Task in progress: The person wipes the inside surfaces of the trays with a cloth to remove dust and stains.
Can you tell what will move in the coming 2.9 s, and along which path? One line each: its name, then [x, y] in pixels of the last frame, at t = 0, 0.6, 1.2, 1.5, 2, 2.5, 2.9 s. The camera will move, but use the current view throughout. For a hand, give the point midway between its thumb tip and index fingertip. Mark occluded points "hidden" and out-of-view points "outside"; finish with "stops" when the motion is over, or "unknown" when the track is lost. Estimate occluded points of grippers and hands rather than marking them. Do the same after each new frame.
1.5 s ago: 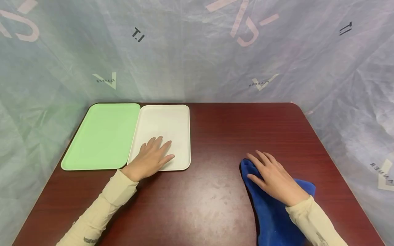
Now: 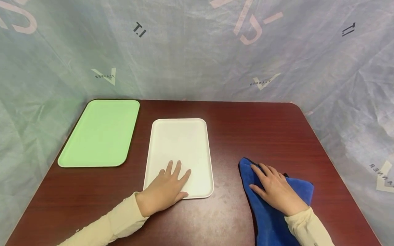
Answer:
left hand: [189, 182] [182, 158] [155, 137] [154, 140] [154, 137] [158, 135] [159, 136]

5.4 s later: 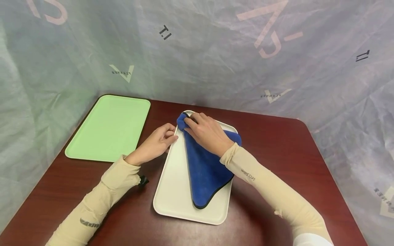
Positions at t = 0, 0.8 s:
blue cleaning cloth: [208, 159] [217, 161]
right hand: [185, 123] [199, 125]

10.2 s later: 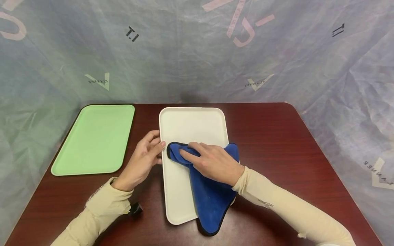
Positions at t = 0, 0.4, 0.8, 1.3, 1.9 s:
blue cleaning cloth: [211, 185] [218, 183] [226, 178] [230, 174] [228, 176]
right hand: [188, 156] [198, 153] [210, 146] [221, 141] [216, 144]

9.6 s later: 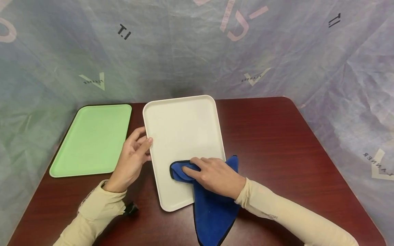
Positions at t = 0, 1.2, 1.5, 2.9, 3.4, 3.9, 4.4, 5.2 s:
blue cleaning cloth: [212, 197] [230, 194] [231, 196] [220, 203] [209, 204] [208, 205] [209, 209] [212, 212]
right hand: [189, 172] [214, 162] [214, 165] [195, 178] [181, 184] [177, 189] [178, 192] [181, 197]

